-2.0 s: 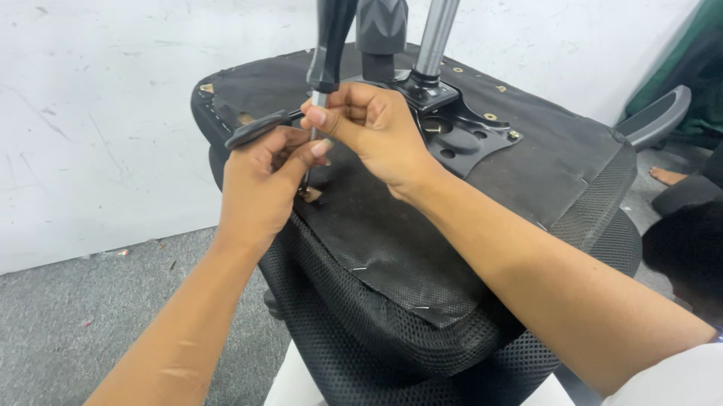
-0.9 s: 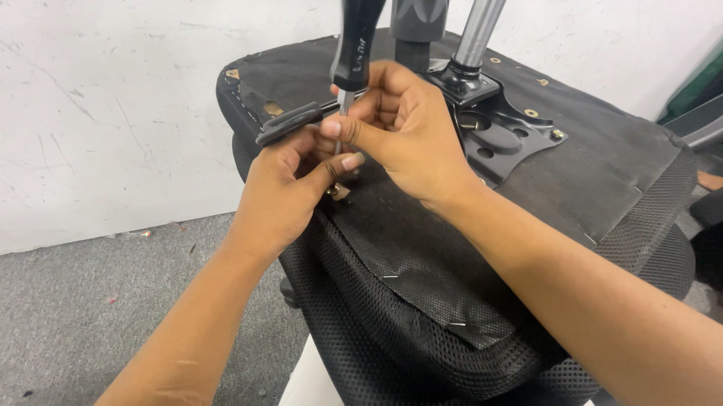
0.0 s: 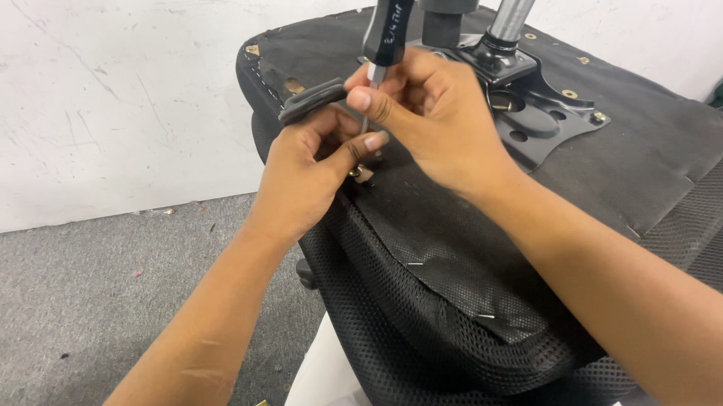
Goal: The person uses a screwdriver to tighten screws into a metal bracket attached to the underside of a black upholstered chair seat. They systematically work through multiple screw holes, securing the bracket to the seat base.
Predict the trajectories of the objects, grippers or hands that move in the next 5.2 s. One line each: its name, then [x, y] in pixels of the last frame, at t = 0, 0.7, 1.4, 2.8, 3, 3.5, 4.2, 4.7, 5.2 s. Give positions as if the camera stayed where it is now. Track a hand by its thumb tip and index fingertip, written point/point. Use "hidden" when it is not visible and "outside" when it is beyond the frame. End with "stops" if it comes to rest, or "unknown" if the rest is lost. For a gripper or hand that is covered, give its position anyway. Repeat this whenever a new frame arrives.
black-handled screwdriver: [383, 54] [374, 47] [373, 59] [374, 57] [371, 57] [381, 53] [372, 52] [360, 51] [358, 59]
left hand: [379, 138]/[366, 144] [365, 129]/[380, 128] [377, 143]/[371, 137] [371, 143]/[372, 135] [377, 146]/[367, 143] [370, 139]/[374, 119] [374, 144]/[365, 145] [368, 136]/[372, 124] [379, 147]/[374, 128]
right hand: [357, 100]/[355, 86] [365, 91]/[347, 81] [354, 121]/[366, 98] [349, 117]/[373, 85] [350, 115]/[373, 101] [364, 104]/[352, 96] [356, 110]/[379, 93] [355, 105]/[357, 93] [350, 117]/[370, 107]

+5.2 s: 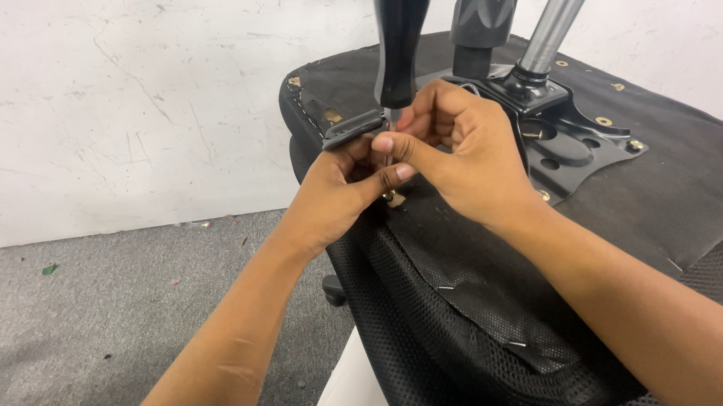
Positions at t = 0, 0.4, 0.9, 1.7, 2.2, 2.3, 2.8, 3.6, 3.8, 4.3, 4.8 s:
black-handled screwdriver: [394, 91] [395, 86] [400, 84] [405, 74] [396, 80] [384, 80] [399, 71] [404, 80] [409, 76] [422, 83] [420, 76]
left hand: [411, 170]/[407, 152] [404, 162]/[405, 165] [405, 165]/[407, 154] [405, 162]/[408, 161] [406, 169]/[401, 161] [407, 169]/[400, 162] [402, 163]/[406, 144] [409, 165]/[405, 145] [405, 164]/[409, 166] [412, 170]/[400, 164] [401, 160]/[408, 158]
right hand: [386, 144]/[404, 134] [389, 133]/[394, 133] [380, 149]/[405, 127] [393, 131]/[383, 123] [383, 145]/[400, 118] [383, 146]/[396, 121] [394, 135]/[387, 117] [391, 137]/[392, 117] [394, 134]/[390, 114] [387, 143]/[385, 121] [396, 132]/[411, 122]

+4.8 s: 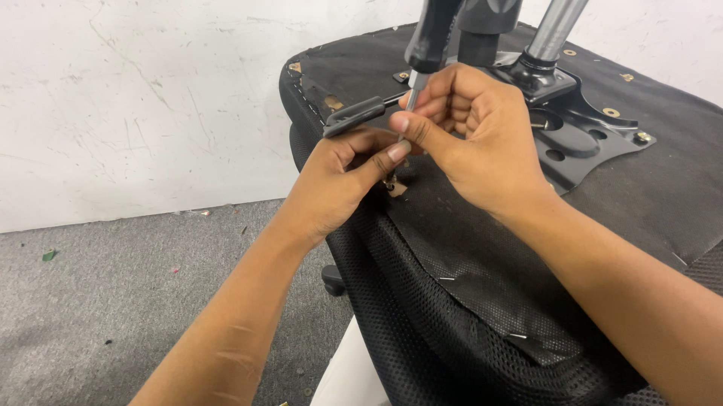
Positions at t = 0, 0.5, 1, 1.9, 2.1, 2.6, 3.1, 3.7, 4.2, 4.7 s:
black-handled screwdriver: [425, 60] [415, 62] [409, 55] [417, 59] [407, 58] [398, 58] [399, 54] [438, 59] [419, 53] [409, 47]
left hand: [404, 148]/[411, 147] [407, 154]/[404, 147] [407, 148]/[413, 148] [410, 158]/[411, 146] [402, 149]/[407, 150] [405, 153]/[402, 153] [403, 148]/[409, 134] [413, 155]/[397, 156] [416, 154]/[396, 159] [402, 148]/[410, 150]
right hand: [400, 119]/[415, 108] [386, 132]/[383, 104] [401, 123]/[387, 104] [392, 128]/[418, 107] [393, 131]/[413, 112] [388, 136]/[392, 122] [395, 126]/[381, 124] [393, 130]/[398, 127] [393, 123]/[412, 120] [396, 118]/[388, 100]

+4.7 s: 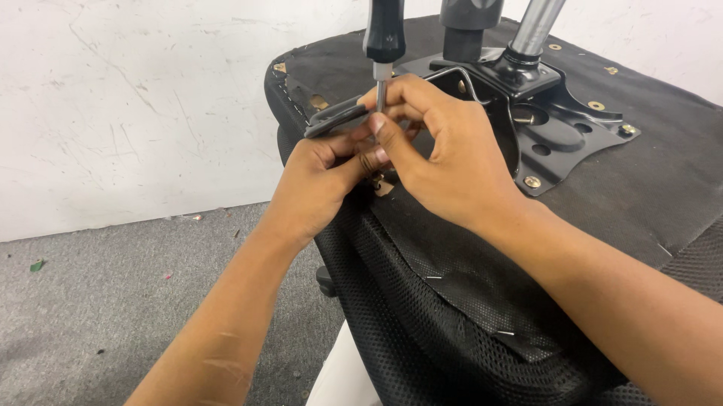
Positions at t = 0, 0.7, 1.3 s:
black-handled screwdriver: [384, 51] [367, 46] [361, 51]

